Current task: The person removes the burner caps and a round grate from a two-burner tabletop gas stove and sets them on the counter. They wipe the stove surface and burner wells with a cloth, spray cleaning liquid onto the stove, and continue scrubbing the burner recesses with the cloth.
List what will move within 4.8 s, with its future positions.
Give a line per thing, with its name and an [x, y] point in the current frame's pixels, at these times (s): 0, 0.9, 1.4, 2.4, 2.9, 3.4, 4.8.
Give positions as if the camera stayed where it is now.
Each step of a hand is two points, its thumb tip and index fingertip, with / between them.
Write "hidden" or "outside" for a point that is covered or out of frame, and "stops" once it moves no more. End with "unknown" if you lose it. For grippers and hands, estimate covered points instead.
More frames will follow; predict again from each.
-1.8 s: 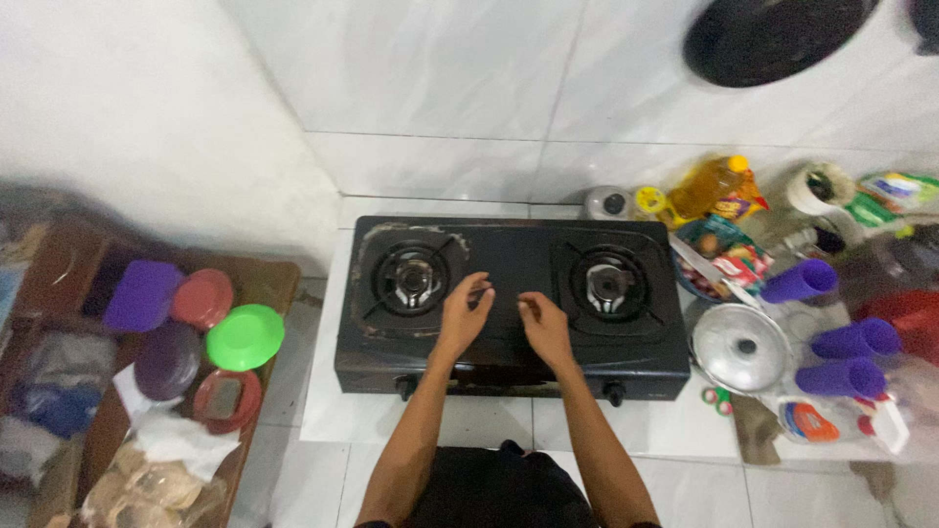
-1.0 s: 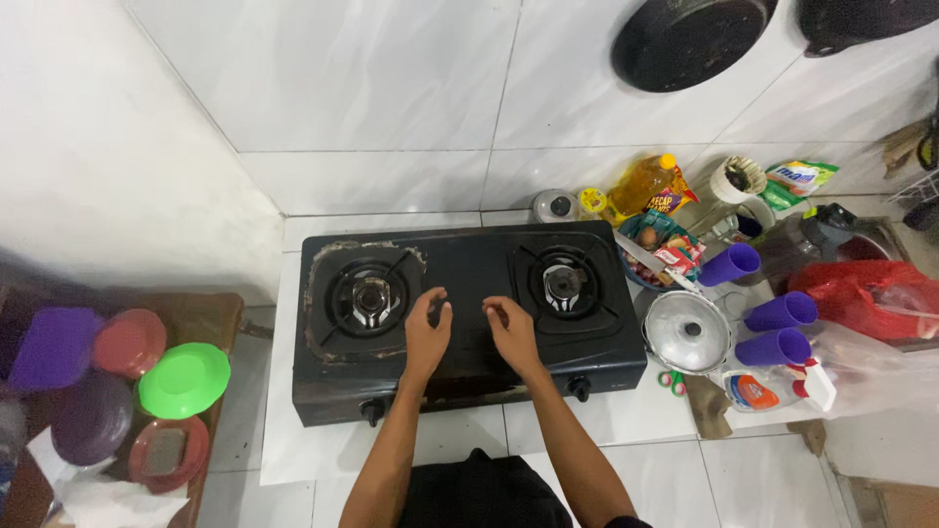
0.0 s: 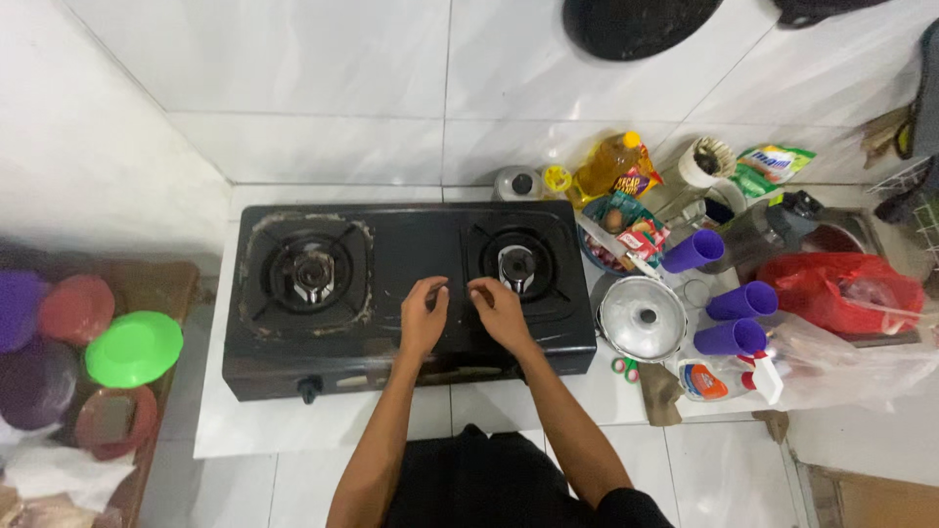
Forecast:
black burner grate: [516, 265] [517, 274] [516, 273] [519, 282] [430, 270] [425, 278] [437, 280]
left hand: [445, 288]/[444, 278] [491, 305]/[490, 297] [489, 306]/[494, 294] [492, 307]/[492, 304] [405, 300]/[404, 295] [398, 307]/[394, 298] [314, 299]/[271, 269]
right hand: [472, 292]/[470, 284] [551, 302]/[551, 295] [550, 302]/[549, 296] [564, 291]/[576, 280] [479, 284]/[489, 273] [471, 286]/[483, 278] [354, 299]/[359, 289]

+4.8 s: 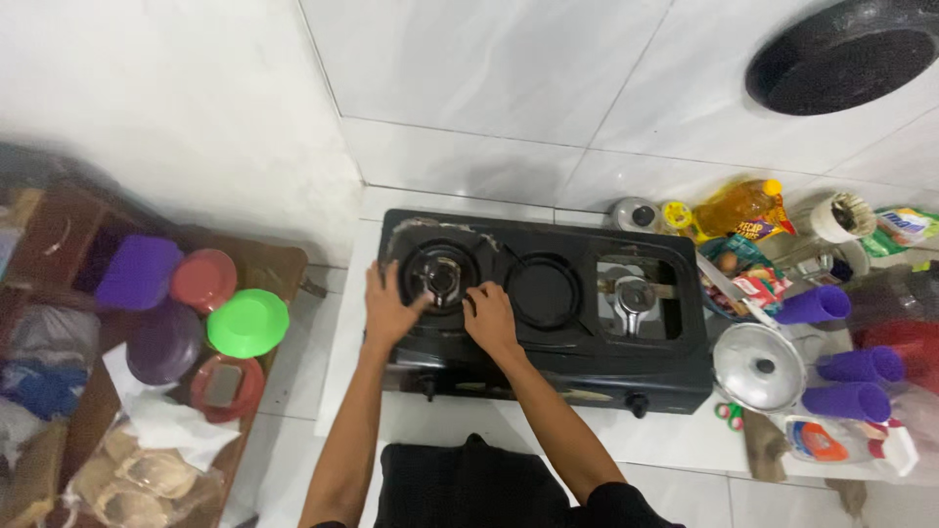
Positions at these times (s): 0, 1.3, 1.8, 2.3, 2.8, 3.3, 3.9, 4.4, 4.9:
black burner grate: [543, 292] [543, 292] [543, 292] [540, 295] [539, 305] [544, 333] [570, 413] [591, 501] outside
black burner grate: [437, 276] [531, 278] [546, 287] [540, 291] [539, 300] [543, 328] [569, 409] [591, 496] outside
left hand: [429, 298]/[392, 263] [509, 302]/[510, 295] [534, 309]/[515, 287] [502, 298]/[481, 269] [503, 298]/[481, 271] [509, 329]/[484, 299] [529, 403]/[503, 372] [547, 492]/[522, 453] [636, 527]/[610, 486]
right hand: [466, 303]/[469, 293] [591, 295]/[597, 277] [602, 301]/[601, 280] [584, 294]/[593, 280] [575, 295]/[596, 278] [585, 323]/[598, 304] [605, 398]/[628, 371] [637, 497]/[656, 465] outside/[761, 518]

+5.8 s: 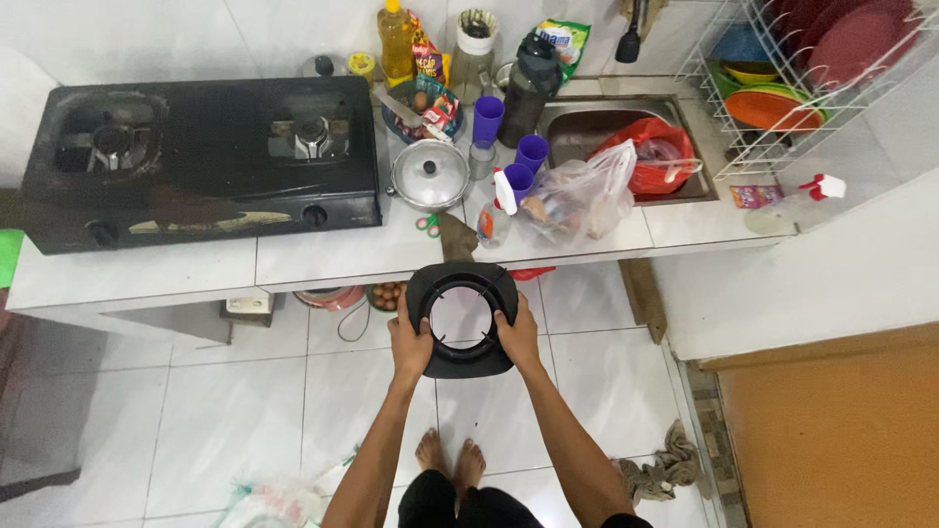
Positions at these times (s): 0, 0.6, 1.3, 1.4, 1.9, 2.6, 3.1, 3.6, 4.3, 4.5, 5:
black burner grate: [462, 320] [459, 326] [457, 343] [457, 343] [455, 331] [443, 338] stops
black burner grate: [462, 317] [459, 324] [457, 342] [457, 342] [455, 331] [443, 338] stops
left hand: [426, 322]/[399, 290] [435, 330]/[417, 311] [440, 344]/[429, 333] [439, 346]/[430, 335] [440, 331]/[429, 320] [446, 320]/[433, 308] [419, 318]/[408, 299] [329, 320]/[320, 301] [229, 277]/[230, 264] [247, 245]/[247, 235] [284, 176]/[280, 164]
right hand: [499, 311]/[517, 289] [485, 321]/[494, 306] [474, 340]/[477, 336] [474, 340]/[479, 336] [474, 329]/[481, 322] [469, 319]/[475, 310] [457, 302]/[455, 291] [370, 302]/[365, 286] [274, 255]/[271, 245] [279, 226]/[278, 215] [331, 185]/[334, 174]

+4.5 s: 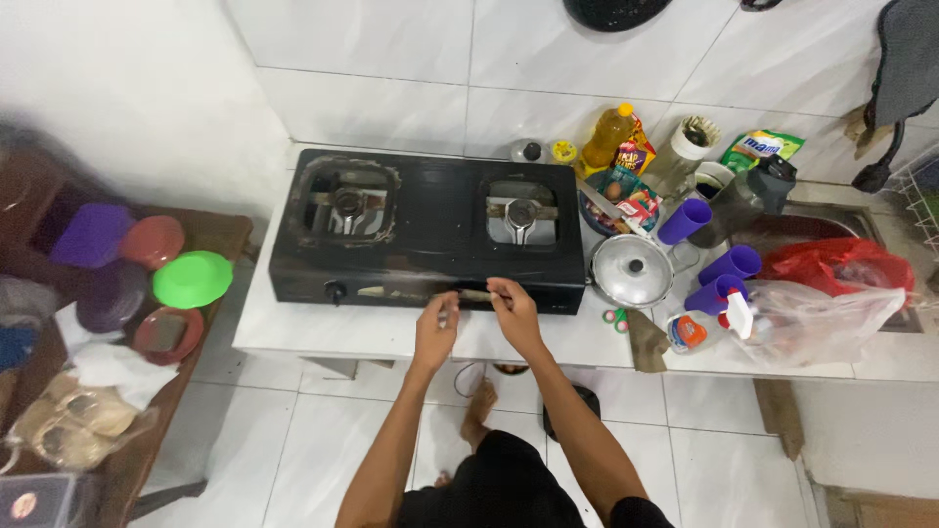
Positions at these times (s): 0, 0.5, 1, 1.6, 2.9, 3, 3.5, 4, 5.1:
round black burner cap: [521, 213] [521, 213] [518, 215] [521, 203] [479, 243] [478, 261] [522, 326] [570, 331] [584, 334]
left hand: [455, 309]/[453, 297] [481, 236]/[477, 222] [500, 223]/[504, 212] [501, 207]/[503, 206] [466, 246]/[465, 239] [464, 262]/[464, 255] [510, 323]/[511, 314] [552, 336]/[553, 324] [570, 306]/[573, 296]
right hand: [493, 294]/[490, 282] [518, 248]/[521, 237] [508, 236]/[531, 206] [509, 221]/[528, 200] [496, 245]/[495, 241] [493, 262]/[491, 258] [540, 326]/[540, 320] [585, 332]/[585, 326] [591, 314]/[589, 295]

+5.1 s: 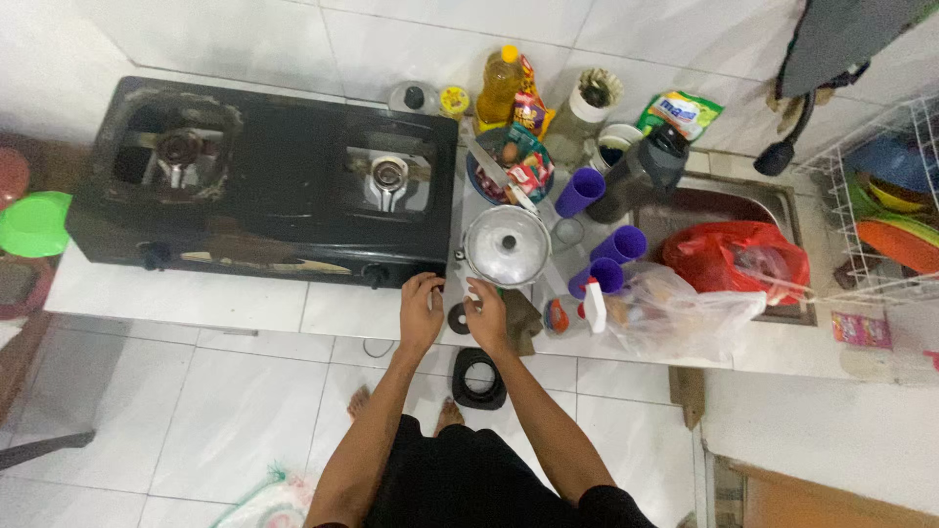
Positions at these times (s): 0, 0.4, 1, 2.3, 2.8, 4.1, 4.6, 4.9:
left hand: [437, 292]/[441, 280] [360, 220]/[360, 208] [393, 195]/[388, 196] [390, 197]/[387, 196] [393, 200]/[389, 201] [393, 192]/[381, 184] [371, 191]/[371, 170] [287, 168]/[290, 163]
right hand: [467, 298]/[469, 277] [421, 223]/[424, 209] [409, 194]/[423, 195] [406, 193]/[415, 198] [412, 196]/[416, 199] [408, 192]/[420, 199] [393, 186]/[406, 171] [311, 178]/[312, 168]

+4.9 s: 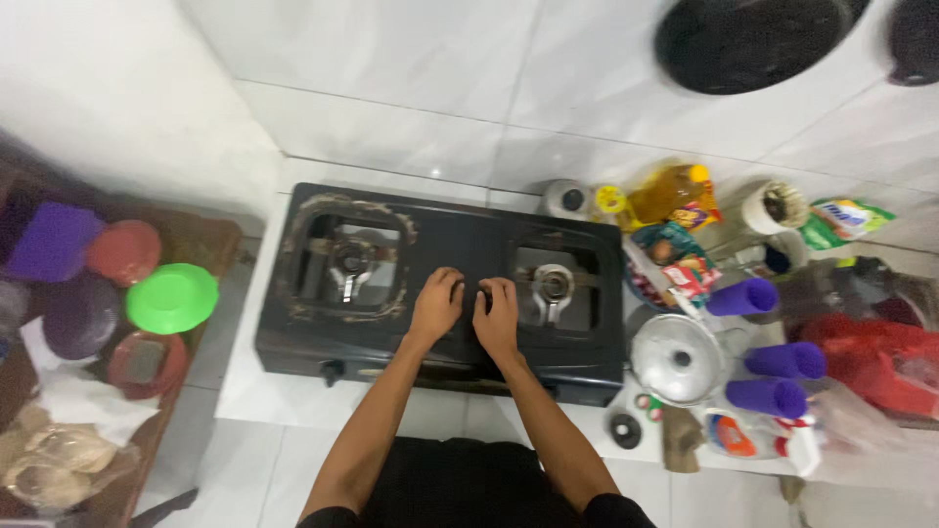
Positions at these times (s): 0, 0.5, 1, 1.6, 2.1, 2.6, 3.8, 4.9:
brown cloth: [681, 439] [681, 439] [681, 439] [681, 439] [681, 439] [681, 439] [685, 454] [436, 259]
left hand: [460, 285]/[460, 277] [333, 285]/[319, 263] [353, 282]/[350, 266] [353, 276]/[350, 268] [350, 279]/[338, 262] [461, 321]/[462, 308] [676, 425]/[666, 420] [350, 279]/[351, 271]
right hand: [481, 293]/[482, 282] [398, 296]/[402, 287] [370, 285]/[380, 271] [363, 276]/[373, 275] [369, 290]/[383, 277] [465, 322]/[464, 314] [712, 460]/[715, 446] [430, 269]/[445, 247]

